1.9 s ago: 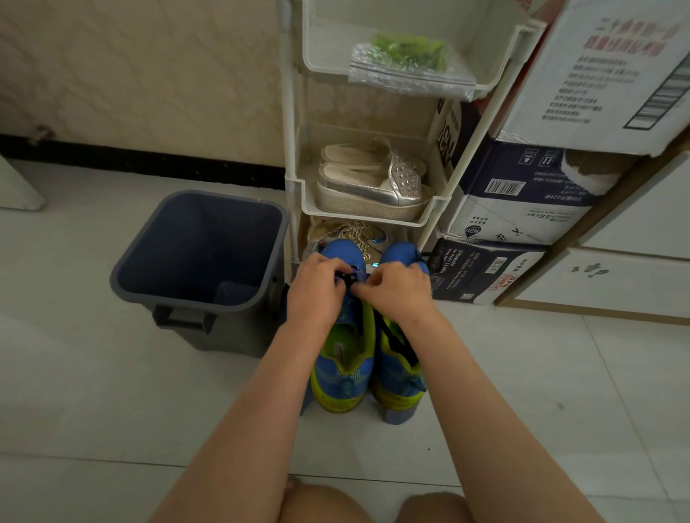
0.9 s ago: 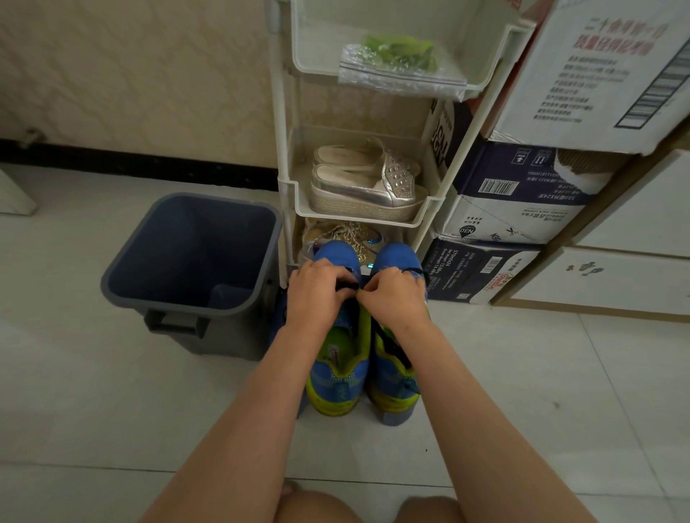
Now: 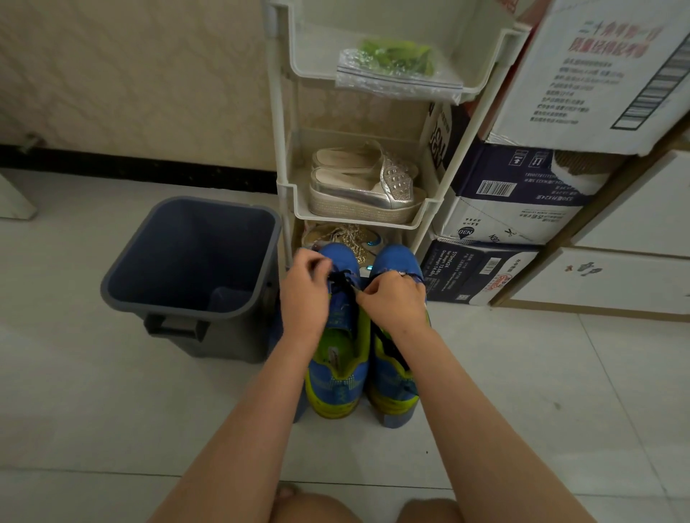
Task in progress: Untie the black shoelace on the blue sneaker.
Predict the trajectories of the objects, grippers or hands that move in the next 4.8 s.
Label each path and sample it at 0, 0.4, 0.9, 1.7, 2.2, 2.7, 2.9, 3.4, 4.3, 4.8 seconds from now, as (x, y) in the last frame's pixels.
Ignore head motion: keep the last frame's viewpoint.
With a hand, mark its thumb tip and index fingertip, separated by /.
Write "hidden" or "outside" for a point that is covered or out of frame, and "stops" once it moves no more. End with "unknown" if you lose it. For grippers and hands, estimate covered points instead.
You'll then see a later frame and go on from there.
black shoelace: (341, 279) (334, 280) (337, 281) (343, 279) (348, 274) (326, 279) (356, 275) (344, 276) (350, 283) (341, 279)
left hand: (325, 255)/(325, 257) (345, 278)/(332, 275) (298, 285)/(288, 261) (330, 296)/(323, 303) (324, 294)/(319, 306) (324, 293)/(318, 304) (323, 294)/(316, 305) (335, 273)/(339, 259) (343, 280)/(345, 269) (332, 261)/(327, 261)
right hand: (356, 283)/(369, 292) (355, 282)/(368, 290) (356, 288)/(360, 274) (383, 267)/(377, 248) (395, 250)/(400, 244) (335, 282)/(341, 278) (416, 245)/(414, 245) (345, 287)/(360, 289) (361, 286)/(364, 286) (361, 286)/(366, 287)

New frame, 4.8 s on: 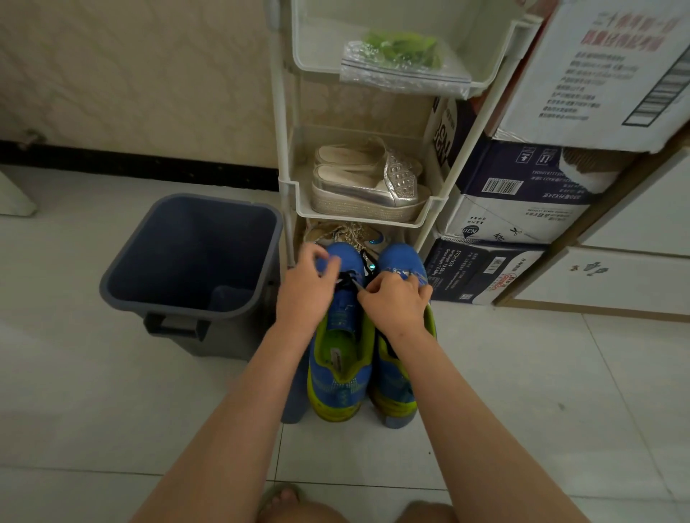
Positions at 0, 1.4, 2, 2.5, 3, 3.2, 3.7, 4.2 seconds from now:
black shoelace: (344, 278) (338, 278) (348, 276) (349, 270) (328, 277) (352, 269) (335, 282) (373, 269)
left hand: (336, 260)/(330, 260) (304, 273)/(297, 252) (329, 290)/(325, 296) (327, 289)/(326, 298) (330, 288)/(327, 297) (328, 288)/(326, 299) (327, 289)/(325, 296) (327, 288)/(320, 294)
right hand: (364, 286)/(370, 286) (356, 284)/(355, 268) (384, 267)/(382, 259) (388, 251)/(384, 247) (341, 277)/(342, 274) (400, 239)/(401, 240) (341, 276)/(346, 268) (418, 229)/(418, 230)

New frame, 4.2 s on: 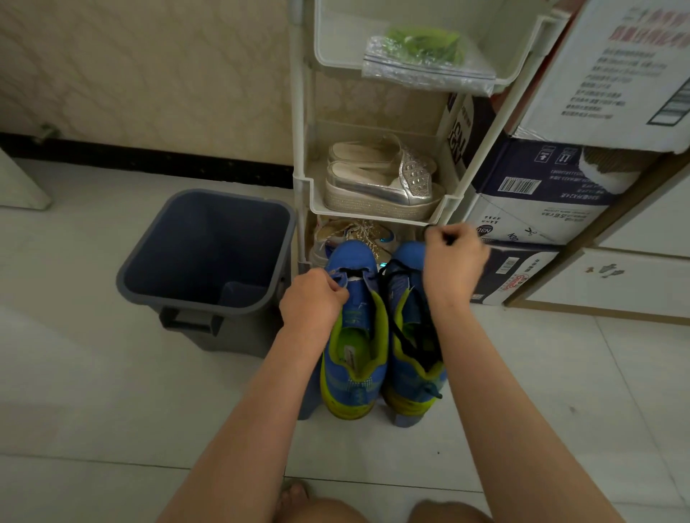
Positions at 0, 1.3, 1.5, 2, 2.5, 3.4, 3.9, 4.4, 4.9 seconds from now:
black shoelace: (388, 267) (374, 276) (369, 274) (345, 272) (363, 272) (361, 275) (354, 272) (343, 274) (358, 269)
left hand: (342, 286)/(334, 292) (361, 271)/(357, 275) (355, 270)/(352, 265) (293, 252)/(307, 253) (345, 251)/(350, 260) (351, 272)/(351, 274) (339, 249)/(332, 245) (352, 301)/(329, 281) (339, 291)/(330, 293)
right hand: (436, 227)/(435, 228) (383, 282)/(392, 289) (384, 283)/(390, 289) (382, 280)/(392, 292) (387, 283)/(393, 294) (385, 284)/(392, 296) (385, 283)/(393, 294) (357, 273)/(346, 262) (397, 255)/(393, 249)

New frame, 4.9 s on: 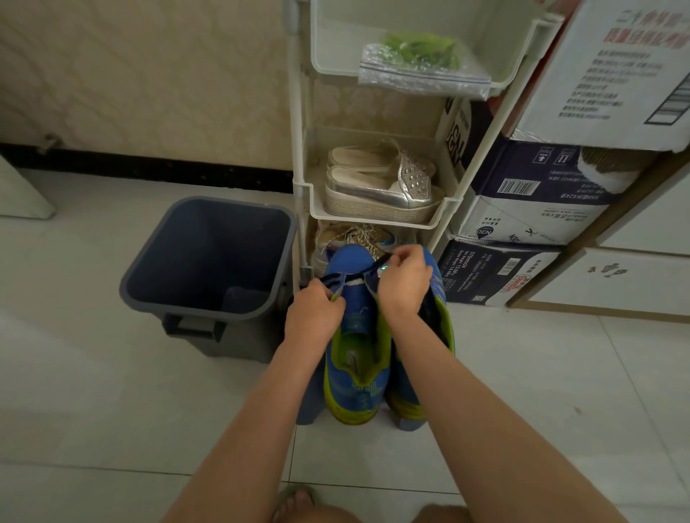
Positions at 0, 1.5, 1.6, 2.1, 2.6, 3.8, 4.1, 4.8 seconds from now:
black shoelace: (359, 273) (361, 268) (367, 263) (329, 280) (387, 263) (381, 265) stops
left hand: (340, 296)/(331, 298) (339, 295)/(333, 300) (340, 296)/(334, 301) (341, 297)/(334, 299) (340, 295)/(332, 300) (357, 272)/(352, 263) (358, 271)/(353, 267) (364, 278)/(362, 279)
right hand: (398, 258)/(393, 252) (411, 237)/(409, 234) (420, 223)/(421, 216) (356, 272)/(353, 271) (446, 221)/(443, 222) (371, 288)/(377, 286) (372, 288)/(376, 286) (382, 283)/(383, 284)

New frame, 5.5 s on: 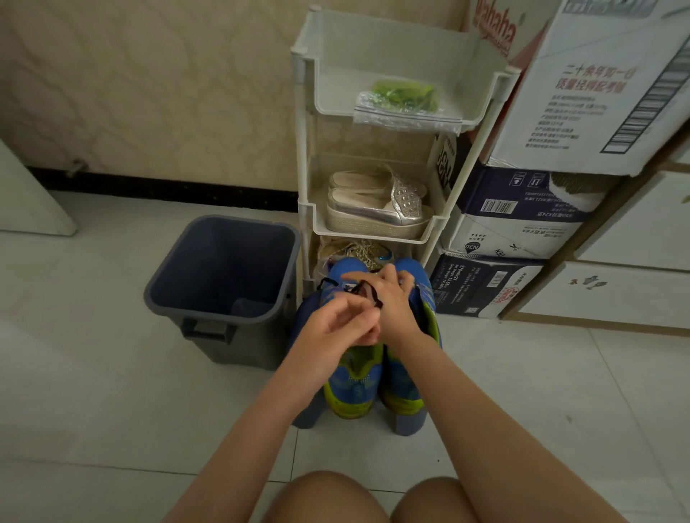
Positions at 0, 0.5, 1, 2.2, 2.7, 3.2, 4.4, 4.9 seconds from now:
black shoelace: (362, 291) (360, 325) (379, 329) (356, 341) (397, 313) (399, 327) (336, 223) (319, 275)
black shoelace: (407, 349) (407, 349) (407, 349) (407, 349) (407, 349) (404, 344) (346, 264) (319, 280)
left hand: (381, 313)/(382, 316) (344, 343)/(340, 319) (350, 326)/(359, 304) (346, 337)/(339, 319) (337, 333)/(337, 308) (343, 330)/(352, 312) (340, 233)/(357, 226) (305, 284)/(318, 253)
right hand: (351, 287)/(346, 277) (337, 297)/(325, 329) (343, 293)/(326, 330) (340, 327)/(346, 350) (411, 298)/(415, 303) (421, 334)/(413, 311) (347, 345)/(341, 287) (304, 259)/(305, 237)

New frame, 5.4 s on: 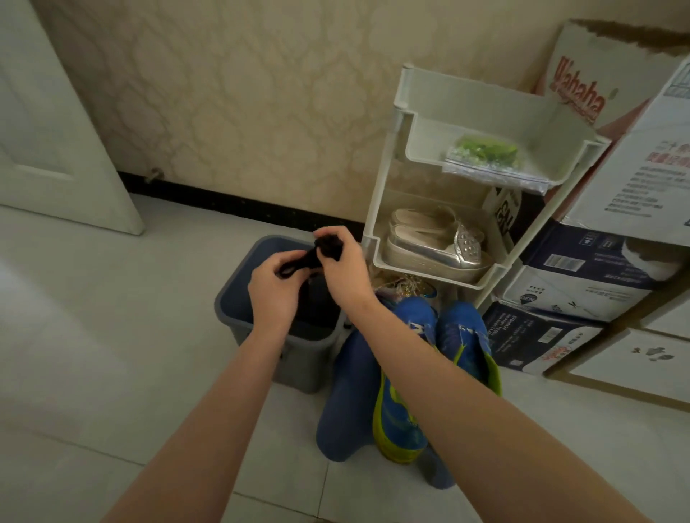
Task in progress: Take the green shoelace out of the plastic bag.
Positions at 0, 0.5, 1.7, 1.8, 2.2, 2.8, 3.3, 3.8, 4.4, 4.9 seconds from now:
black shoelace: (315, 254) (319, 305) hidden hidden hidden hidden hidden hidden hidden hidden
clear plastic bag: (494, 165) (494, 165) (485, 159) (468, 189) (445, 271) (476, 328) (460, 334) (484, 291) (474, 299) (385, 276)
green shoelace: (486, 152) (486, 152) (484, 156) (466, 177) (435, 275) (470, 332) (442, 345) (444, 292) (468, 291) (478, 291)
left hand: (306, 268)/(307, 250) (310, 303)/(314, 280) (474, 179)/(448, 164) (471, 184)/(450, 174) (466, 262)/(430, 253) (453, 290)/(444, 278) (469, 272)/(462, 285) (433, 252)/(420, 261) (443, 269)/(451, 269) (336, 250)/(331, 249)
right hand: (320, 252)/(315, 233) (328, 308)/(320, 292) (474, 190)/(479, 174) (475, 198)/(474, 187) (456, 284)/(449, 283) (515, 302)/(508, 303) (459, 313)/(436, 308) (466, 304)/(478, 266) (437, 308)/(438, 285) (478, 287)/(472, 288)

